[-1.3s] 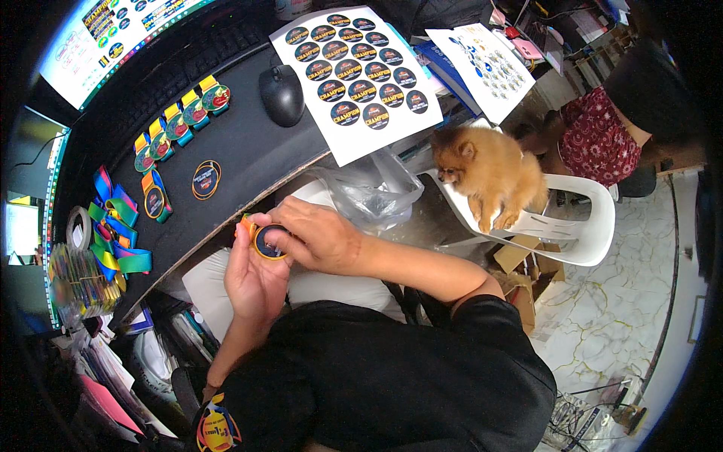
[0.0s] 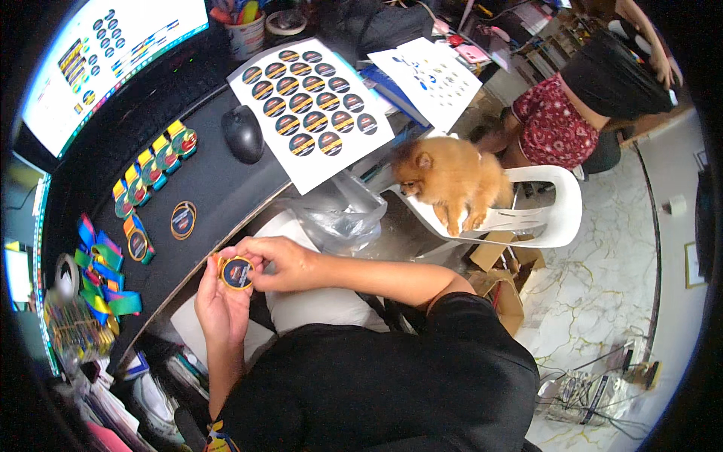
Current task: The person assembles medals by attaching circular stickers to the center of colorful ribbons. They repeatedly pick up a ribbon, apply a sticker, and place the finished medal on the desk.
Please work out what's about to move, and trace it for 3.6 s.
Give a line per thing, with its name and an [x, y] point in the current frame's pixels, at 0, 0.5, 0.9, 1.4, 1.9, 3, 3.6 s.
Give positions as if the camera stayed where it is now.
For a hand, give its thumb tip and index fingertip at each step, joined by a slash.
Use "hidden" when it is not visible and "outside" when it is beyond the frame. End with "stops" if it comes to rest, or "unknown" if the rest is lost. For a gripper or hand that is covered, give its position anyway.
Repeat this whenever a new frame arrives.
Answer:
gold medal with rainbow ribbon: [236, 272] [234, 273] [221, 307] [271, 273] [189, 268] [184, 214] [201, 197]
left hand: [208, 258]/[232, 250] [202, 259]/[226, 255] [160, 294]/[179, 284] [74, 392]/[90, 394] unknown
right hand: [251, 280]/[241, 260] [250, 277]/[243, 264] [220, 296]/[227, 289] [287, 241]/[289, 247] [265, 195]/[254, 196] [226, 286]/[228, 292] [239, 265]/[235, 258]

